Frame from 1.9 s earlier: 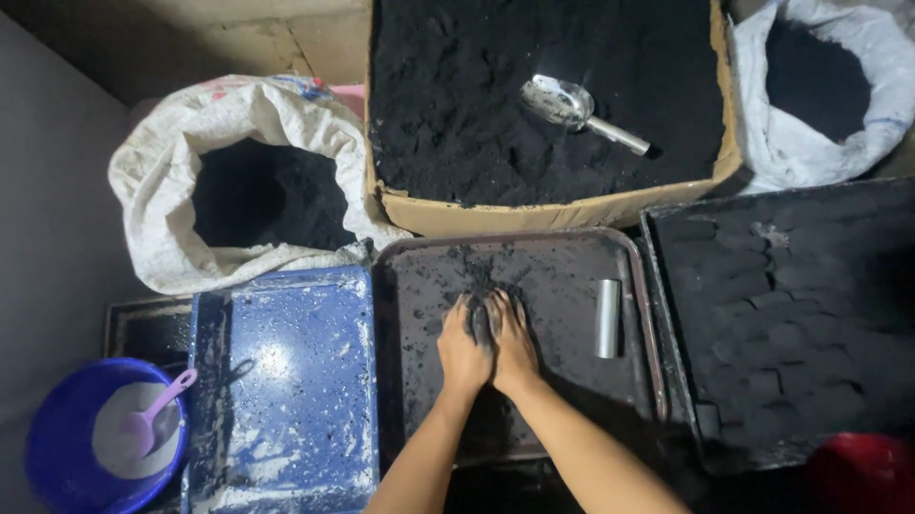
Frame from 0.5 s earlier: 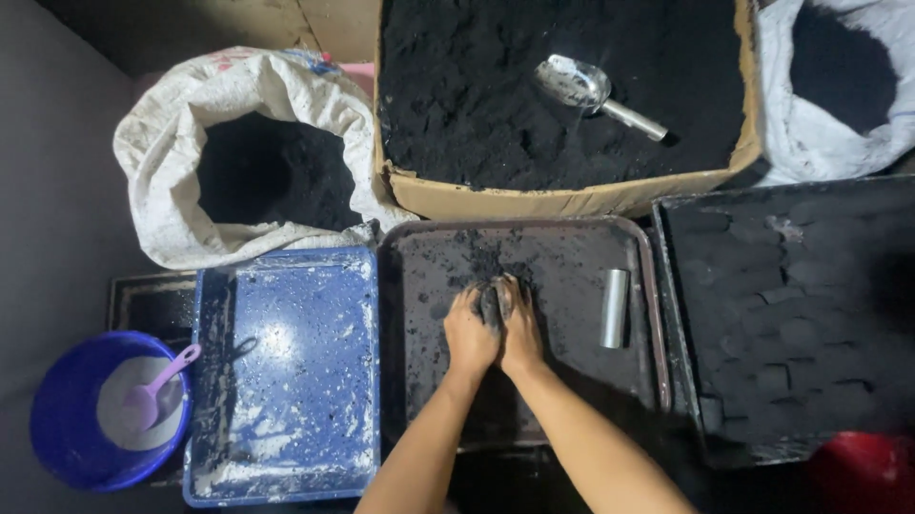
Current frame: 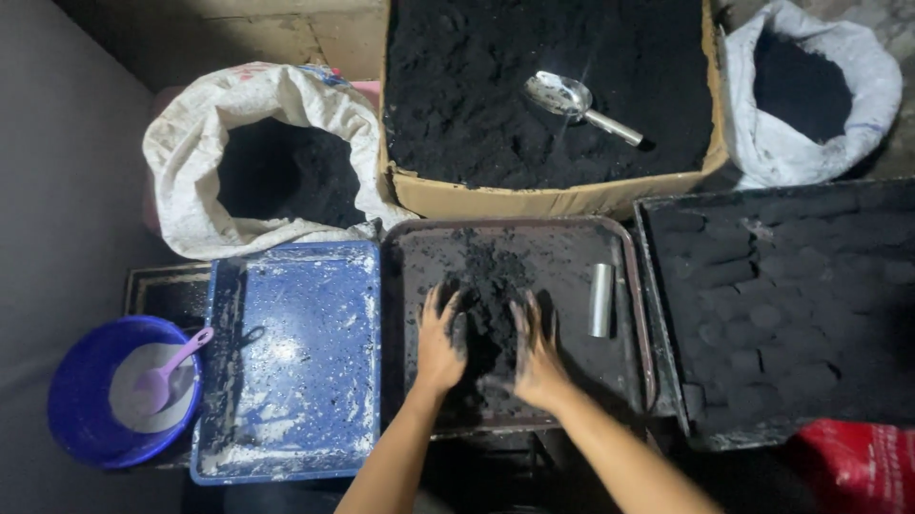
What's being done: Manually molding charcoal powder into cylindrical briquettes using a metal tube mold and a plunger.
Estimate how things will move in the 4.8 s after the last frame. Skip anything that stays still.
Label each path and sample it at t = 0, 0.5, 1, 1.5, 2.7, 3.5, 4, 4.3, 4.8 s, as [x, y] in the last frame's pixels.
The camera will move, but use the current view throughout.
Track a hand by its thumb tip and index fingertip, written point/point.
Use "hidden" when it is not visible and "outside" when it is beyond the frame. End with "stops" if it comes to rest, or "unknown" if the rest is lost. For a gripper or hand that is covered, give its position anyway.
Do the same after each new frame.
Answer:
black charcoal mixture lump: [490, 303] [479, 282] [486, 280] [484, 303] [488, 313] [491, 320] [493, 291] [493, 290] [495, 309]
left hand: [461, 313]/[464, 291] [476, 280]/[478, 270] [469, 280]/[454, 263] [467, 296]/[477, 279] [483, 336]/[475, 296] [491, 355]/[468, 290] [495, 286]/[493, 267] [498, 285]/[491, 272] [487, 298]/[487, 275]
right hand: [479, 382]/[508, 305] [476, 321]/[487, 270] [485, 322]/[499, 259] [489, 346]/[480, 275] [502, 359]/[486, 287] [502, 366]/[508, 294] [479, 330]/[499, 277] [492, 293]/[500, 270] [489, 375]/[510, 300]

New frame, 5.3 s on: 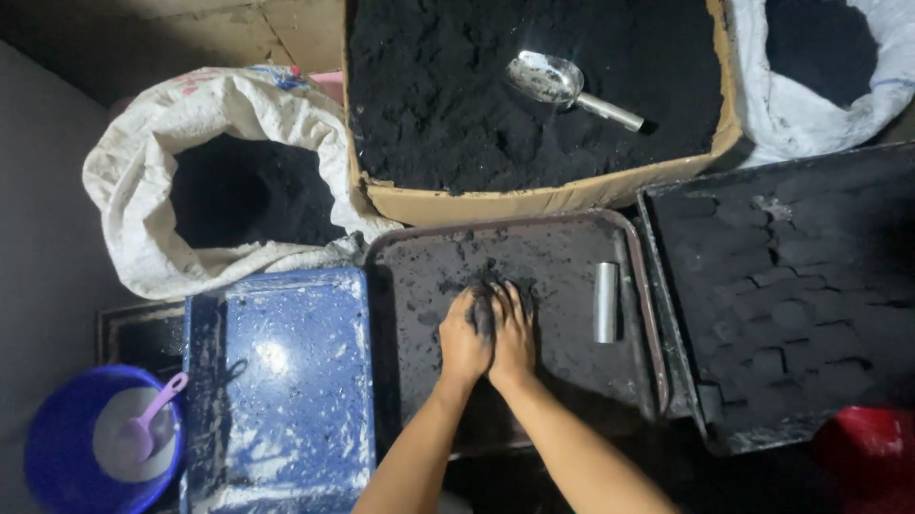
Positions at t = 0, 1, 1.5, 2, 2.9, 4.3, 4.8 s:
black charcoal mixture lump: [486, 303] [494, 309] [487, 311] [491, 319] [489, 318] [503, 316] [496, 319]
left hand: [493, 297]/[487, 288] [491, 307]/[495, 292] [483, 311]/[486, 296] [484, 338]/[442, 310] [492, 329]/[471, 300] stops
right hand: [479, 327]/[489, 292] [478, 342]/[502, 286] [495, 314]/[496, 289] [502, 332]/[526, 275] [508, 330]/[508, 290] [534, 281]/[546, 252] [501, 270]/[502, 239]

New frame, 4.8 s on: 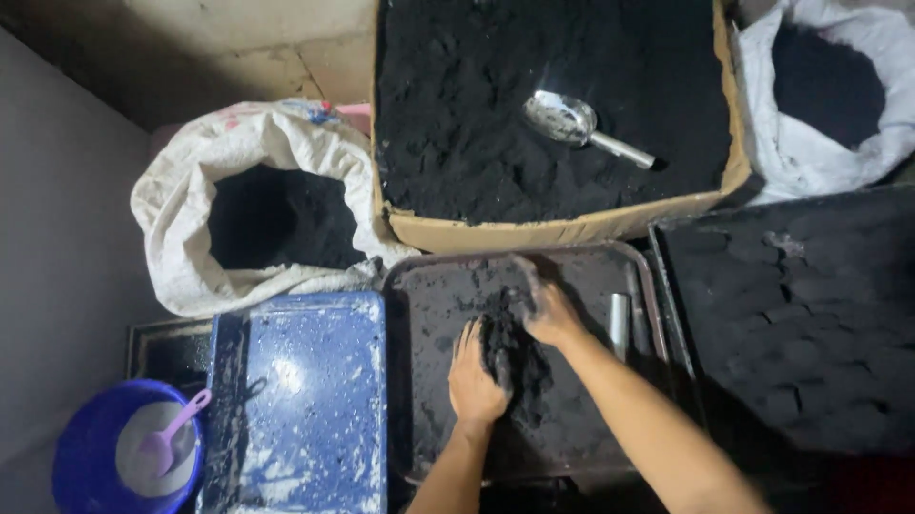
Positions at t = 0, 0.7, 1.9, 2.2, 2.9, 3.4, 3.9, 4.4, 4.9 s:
black charcoal mixture lump: [510, 346] [494, 343] [509, 366] [507, 364] [492, 381] stops
left hand: [500, 349]/[484, 320] [499, 348]/[475, 323] [493, 352]/[494, 326] [429, 334]/[437, 310] [388, 372]/[394, 321] [387, 362]/[395, 317] [391, 382]/[396, 304] [373, 358]/[384, 310] [388, 357]/[402, 314]
right hand: [515, 297]/[517, 267] [488, 289]/[471, 272] [552, 435]/[526, 370] [503, 465]/[474, 406] [477, 507]/[459, 477] [451, 496]/[429, 463] [418, 481]/[399, 445] [438, 482]/[422, 442] [456, 487]/[456, 446]

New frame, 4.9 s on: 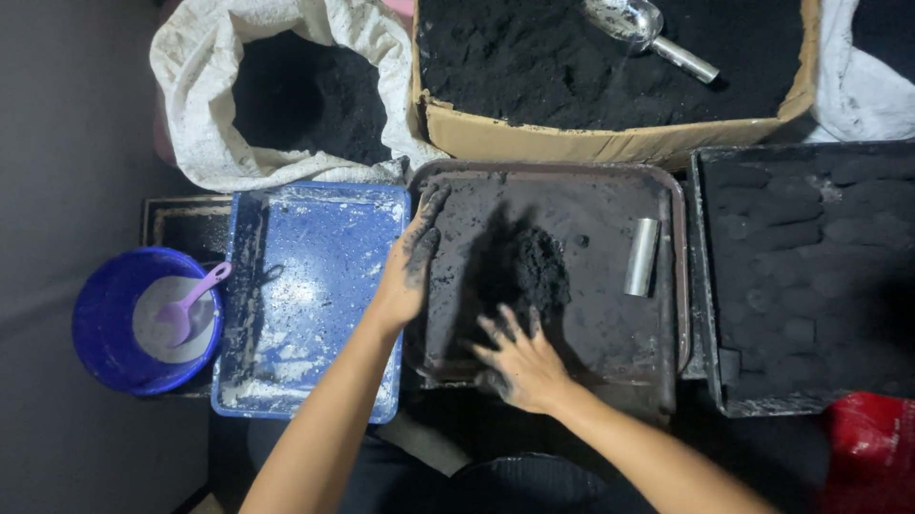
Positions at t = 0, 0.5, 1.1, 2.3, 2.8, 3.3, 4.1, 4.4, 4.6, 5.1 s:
left hand: [438, 224]/[451, 188] [472, 353]/[480, 273] [524, 334]/[504, 258] [500, 298]/[486, 252] [488, 302]/[482, 253] [475, 263]/[437, 238] [561, 275]/[532, 216] [544, 252]/[535, 227] [542, 246]/[533, 231] [537, 244]/[532, 233]
right hand: [476, 380]/[476, 346] [567, 361]/[543, 326] [568, 339]/[552, 285] [598, 377]/[560, 332] [563, 369]/[530, 346] [582, 277]/[598, 244] [562, 253]/[571, 238] [536, 288]/[541, 246] [530, 305]/[541, 249] [550, 285]/[548, 236]

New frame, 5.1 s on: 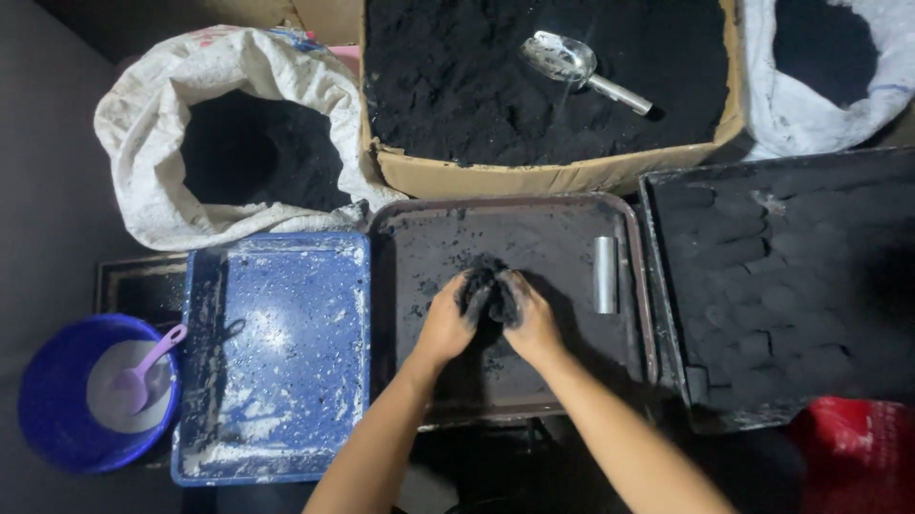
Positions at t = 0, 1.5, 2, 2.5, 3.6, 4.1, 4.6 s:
left hand: [485, 286]/[481, 274] [484, 282]/[482, 254] [465, 272]/[472, 272] [457, 319]/[440, 284] [470, 313]/[469, 281] [500, 302]/[485, 269] [479, 279]/[475, 280]
right hand: [508, 321]/[501, 273] [466, 352]/[496, 285] [473, 297]/[482, 265] [473, 358]/[498, 286] [485, 322]/[482, 277] [474, 350]/[490, 277] [482, 307]/[485, 288]

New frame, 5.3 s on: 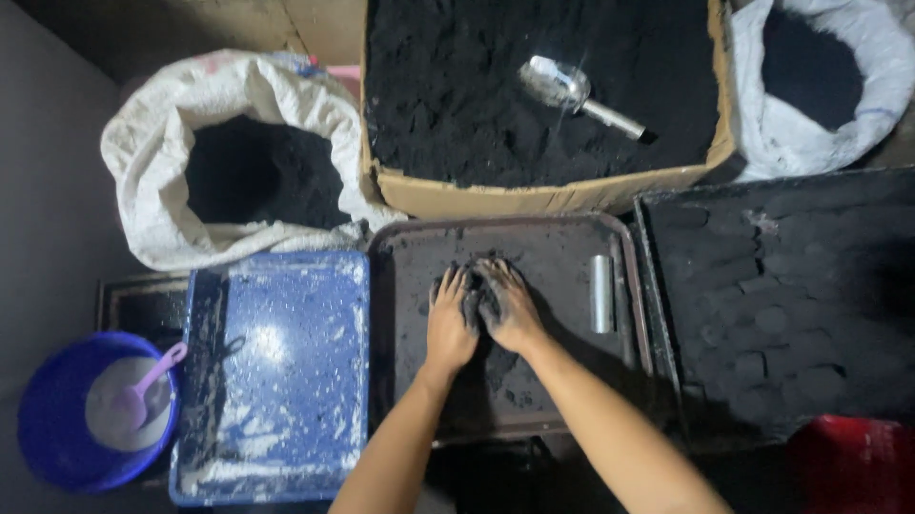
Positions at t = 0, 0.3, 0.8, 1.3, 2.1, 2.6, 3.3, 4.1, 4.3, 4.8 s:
black charcoal mixture lump: [479, 296] [491, 309] [487, 293] [482, 300] [475, 299] [469, 304] [477, 304] [497, 305] [485, 310] [483, 305]
left hand: [476, 299]/[476, 276] [469, 308]/[467, 279] [486, 289]/[481, 288] [471, 292]/[474, 285] [471, 297]/[474, 287] [456, 294]/[462, 273] [466, 288]/[469, 287] [472, 307]/[480, 290] [465, 298]/[477, 279] [476, 299]/[478, 279]
right hand: [482, 307]/[477, 272] [488, 350]/[519, 297] [481, 347]/[496, 301] [488, 342]/[487, 299] [472, 334]/[477, 286] [471, 325]/[468, 274] [489, 332]/[486, 288] [499, 411]/[499, 326] [485, 380]/[485, 313] [479, 369]/[483, 302]

